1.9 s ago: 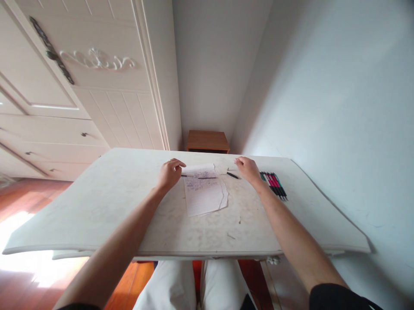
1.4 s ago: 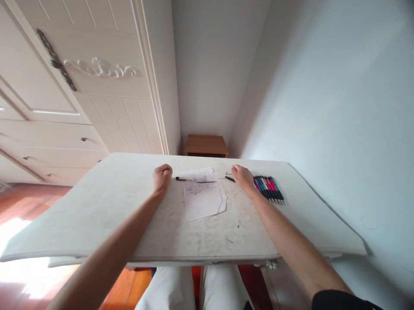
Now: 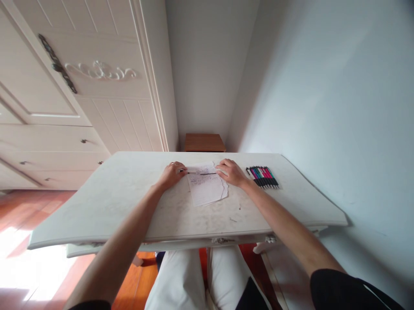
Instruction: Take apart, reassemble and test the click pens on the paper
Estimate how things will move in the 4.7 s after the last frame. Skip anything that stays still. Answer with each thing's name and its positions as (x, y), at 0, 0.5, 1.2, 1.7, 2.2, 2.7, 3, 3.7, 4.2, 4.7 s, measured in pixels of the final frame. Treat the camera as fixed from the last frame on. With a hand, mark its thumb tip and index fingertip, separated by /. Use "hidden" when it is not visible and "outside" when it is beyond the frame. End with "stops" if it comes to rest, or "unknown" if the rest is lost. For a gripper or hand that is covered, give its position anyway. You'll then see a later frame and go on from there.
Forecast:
white click pen barrel: (189, 171) (188, 169) (189, 170) (187, 168) (189, 168) (188, 170) (188, 170) (190, 171) (188, 170) (183, 158)
thin ink refill: (208, 174) (208, 174) (207, 172) (212, 167) (212, 166) (214, 169) (215, 169) (214, 174) (212, 175) (211, 175)
left hand: (187, 171)/(188, 170) (185, 169)/(187, 169) (188, 169)/(189, 169) (187, 169)/(189, 169) (187, 169)/(188, 168) (185, 170)/(188, 170) (186, 171)/(188, 170) (188, 171)/(190, 171) (186, 171)/(190, 170) (183, 159)/(183, 157)
right hand: (217, 171)/(215, 169) (214, 173)/(212, 173) (214, 172)/(213, 173) (220, 167)/(218, 169) (221, 166)/(220, 162) (222, 169)/(219, 165) (223, 169)/(220, 167) (223, 173)/(219, 171) (214, 169)/(209, 165) (204, 171)/(197, 169)

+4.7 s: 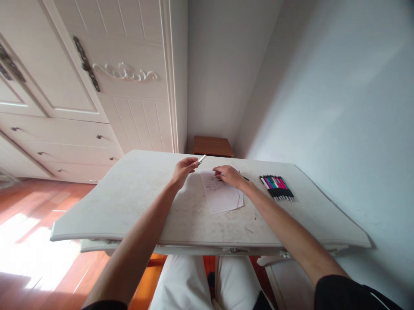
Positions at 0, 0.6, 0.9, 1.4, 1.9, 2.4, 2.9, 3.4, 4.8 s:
white click pen barrel: (199, 161) (203, 171) (204, 174) (205, 174) (207, 167) (203, 170) (202, 174) (202, 174) (204, 176)
left hand: (199, 162)/(198, 160) (206, 172)/(204, 170) (208, 174)/(207, 172) (209, 175)/(207, 173) (207, 169)/(206, 168) (205, 170)/(203, 169) (204, 174)/(204, 174) (204, 175)/(204, 174) (207, 177)/(207, 177)
right hand: (217, 176)/(211, 173) (220, 171)/(217, 165) (220, 172)/(216, 166) (219, 173)/(216, 167) (224, 174)/(222, 166) (234, 180)/(227, 177) (232, 177)/(228, 176) (231, 177)/(228, 178) (225, 179)/(221, 180)

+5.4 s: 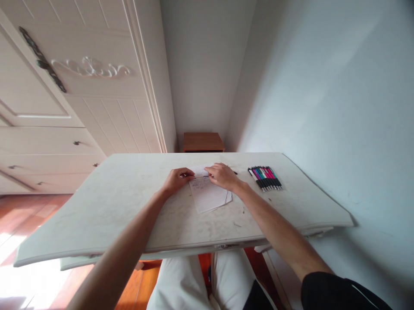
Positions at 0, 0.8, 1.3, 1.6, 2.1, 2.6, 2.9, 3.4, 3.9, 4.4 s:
right hand: (211, 175)/(206, 175) (211, 170)/(205, 164) (233, 163)/(230, 163) (224, 169)/(222, 169) (222, 170)/(220, 173) (218, 165)/(215, 167) (216, 169)/(212, 166) (216, 170)/(211, 167) stops

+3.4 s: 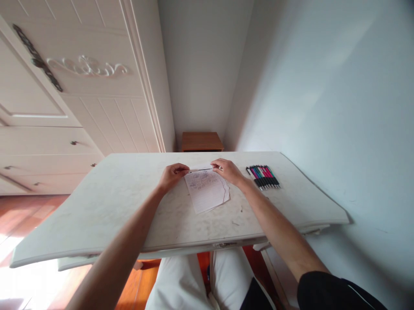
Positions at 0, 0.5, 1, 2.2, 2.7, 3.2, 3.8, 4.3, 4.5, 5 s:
black pen grip section: (232, 171) (232, 171) (232, 171) (232, 171) (232, 171) (230, 171) (229, 170) (220, 168) stops
right hand: (215, 169)/(210, 166) (213, 170)/(208, 168) (213, 171)/(208, 168) (210, 173)/(206, 170) (209, 174)/(203, 173) (208, 174)/(204, 169) (231, 175)/(233, 171) (223, 170)/(222, 170) (220, 169)/(220, 168) (218, 169)/(216, 169)

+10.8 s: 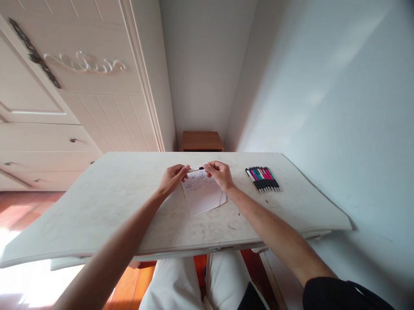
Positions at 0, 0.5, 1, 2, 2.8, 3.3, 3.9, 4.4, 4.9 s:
left hand: (189, 166)/(188, 175) (187, 164)/(190, 169) (190, 166)/(190, 164) (188, 165)/(189, 164) (191, 168)/(189, 176) (192, 170)/(191, 168) (186, 163)/(190, 164) (188, 166)/(190, 169) (190, 171)/(188, 166)

